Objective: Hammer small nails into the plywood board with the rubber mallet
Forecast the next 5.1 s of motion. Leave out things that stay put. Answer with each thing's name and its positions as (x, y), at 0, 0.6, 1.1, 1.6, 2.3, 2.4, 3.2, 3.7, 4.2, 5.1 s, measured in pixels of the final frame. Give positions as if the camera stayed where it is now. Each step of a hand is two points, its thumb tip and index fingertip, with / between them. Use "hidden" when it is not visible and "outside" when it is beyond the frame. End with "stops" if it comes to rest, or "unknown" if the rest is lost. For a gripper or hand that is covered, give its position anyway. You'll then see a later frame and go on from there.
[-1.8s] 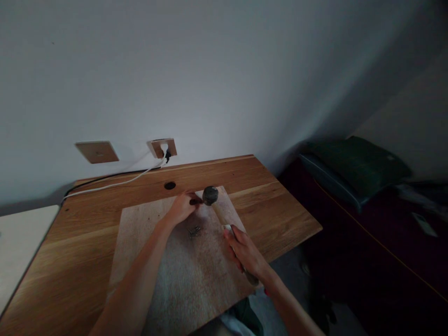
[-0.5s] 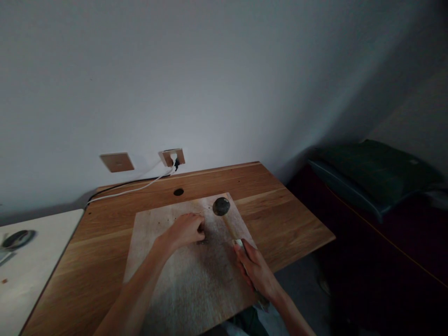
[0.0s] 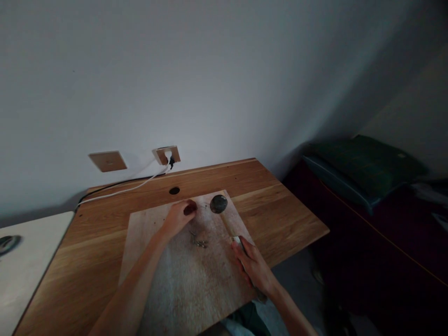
rubber mallet with wooden handle: (233, 236) (219, 229) (218, 231) (217, 232) (226, 239) (225, 240) (225, 240) (224, 239) (210, 232) (209, 234)
left hand: (193, 212)/(197, 210) (195, 211)/(196, 212) (194, 212)/(196, 212) (191, 213)/(196, 212) (186, 236)/(191, 237) (187, 236)/(190, 240) (185, 215)/(187, 214) stops
right hand: (232, 240)/(233, 254) (217, 233)/(221, 246) (216, 235)/(219, 248) (215, 239)/(218, 250) (224, 244)/(228, 259) (224, 243)/(228, 259) (222, 243)/(228, 258) (222, 244)/(225, 257) (207, 236)/(212, 249) (206, 240)/(210, 251)

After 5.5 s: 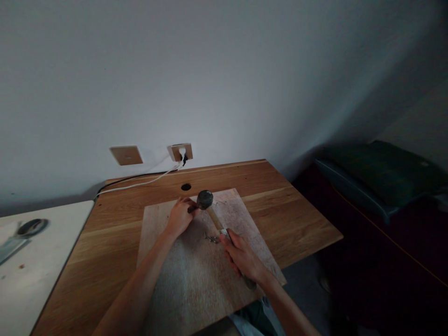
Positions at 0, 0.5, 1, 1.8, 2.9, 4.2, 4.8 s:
rubber mallet with wooden handle: (222, 229) (222, 228) (221, 228) (238, 238) (237, 237) (212, 229) (211, 229)
left hand: (195, 209)/(198, 211) (196, 209)/(198, 210) (193, 210)/(198, 211) (199, 236)/(204, 240) (189, 211)/(189, 211) (188, 210)/(189, 212) (184, 211)/(187, 212)
right hand: (219, 233)/(222, 244) (220, 233)/(223, 245) (219, 234)/(223, 245) (238, 242)/(241, 256) (237, 242)/(240, 255) (209, 235)/(212, 245) (210, 237)/(210, 246)

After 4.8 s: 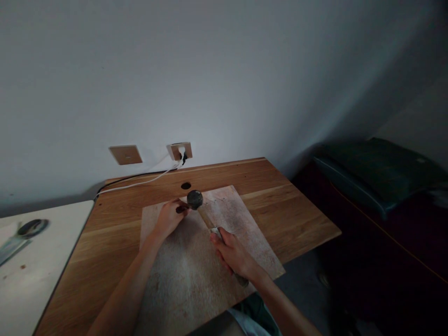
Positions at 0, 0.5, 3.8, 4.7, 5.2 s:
rubber mallet with wooden handle: (211, 227) (213, 229) (252, 218) stops
right hand: (211, 234)/(211, 243) (211, 237)/(213, 246) (229, 248)/(209, 263) (281, 206)/(244, 196) (311, 223)/(285, 199)

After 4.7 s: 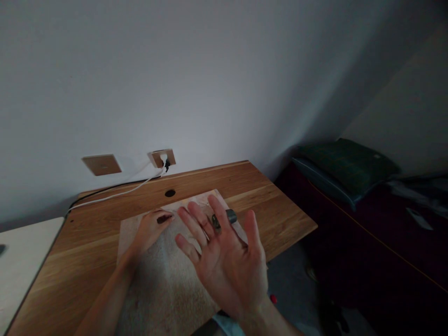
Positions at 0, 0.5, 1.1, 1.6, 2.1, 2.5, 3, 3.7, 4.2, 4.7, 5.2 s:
rubber mallet with wooden handle: (227, 221) (227, 221) (227, 221) (227, 221) (238, 249) (234, 247) (232, 245) (233, 246) (232, 247) (203, 241) (188, 241)
small metal nail: hidden hidden hidden hidden hidden (169, 222) (164, 217) (158, 212) (166, 218) stops
right hand: (250, 208)/(214, 201) (281, 221)/(258, 201) (309, 230)/(273, 208) (289, 246)/(262, 244) (235, 251)/(235, 248) (231, 247)/(226, 241) (223, 249)/(223, 242) (226, 249)/(226, 248) (225, 247)/(226, 248) (197, 245)/(197, 244) (185, 245)/(184, 244)

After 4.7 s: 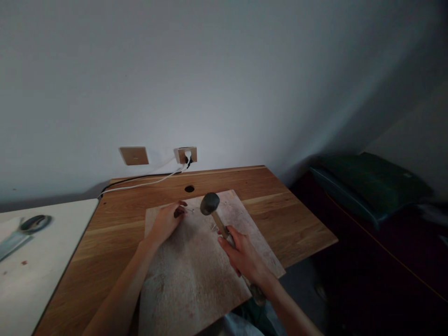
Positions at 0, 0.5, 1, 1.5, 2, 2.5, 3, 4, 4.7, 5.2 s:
rubber mallet with wooden handle: (227, 236) (212, 234) (211, 236) (208, 236) (206, 234) (237, 237) (245, 245) (246, 246) (206, 235) (198, 233)
left hand: (184, 215)/(187, 209) (184, 214)/(189, 212) (182, 215)/(187, 203) (180, 216)/(187, 205) (180, 217)/(186, 205) (193, 225)/(201, 215) (208, 232)/(214, 234) (179, 215)/(181, 215) (174, 217)/(179, 209) (174, 217)/(177, 214)
right hand: (219, 239)/(218, 239) (207, 238)/(205, 237) (207, 240)/(206, 239) (203, 241)/(203, 237) (201, 237)/(199, 237) (228, 237)/(228, 240) (239, 244)/(237, 248) (239, 244)/(237, 247) (200, 238)/(199, 240) (194, 237)/(194, 235)

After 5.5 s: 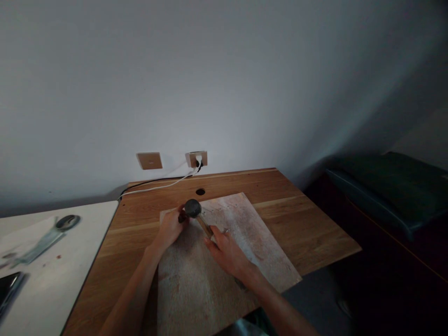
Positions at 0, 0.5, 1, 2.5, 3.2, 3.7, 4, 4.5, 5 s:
rubber mallet with wooden handle: (210, 235) (256, 243) (238, 245) (206, 236) (238, 261) (298, 226) stops
square plywood board: (216, 255) (216, 255) (216, 255) (216, 255) (216, 255) (218, 253) (244, 240) (285, 223) (285, 223)
left hand: (184, 219)/(188, 215) (225, 237)/(231, 236) (182, 216)/(185, 214) (178, 223)/(182, 211) (174, 231)/(173, 219) (163, 291)/(159, 273) (206, 272)/(203, 251) (211, 286)/(209, 292) (214, 279)/(210, 258)
right hand: (207, 239)/(206, 235) (250, 243)/(249, 246) (234, 249)/(232, 249) (200, 240)/(199, 232) (242, 259)/(240, 240) (262, 268)/(256, 254) (289, 260)/(285, 245) (341, 258)/(338, 261) (339, 263)/(337, 265)

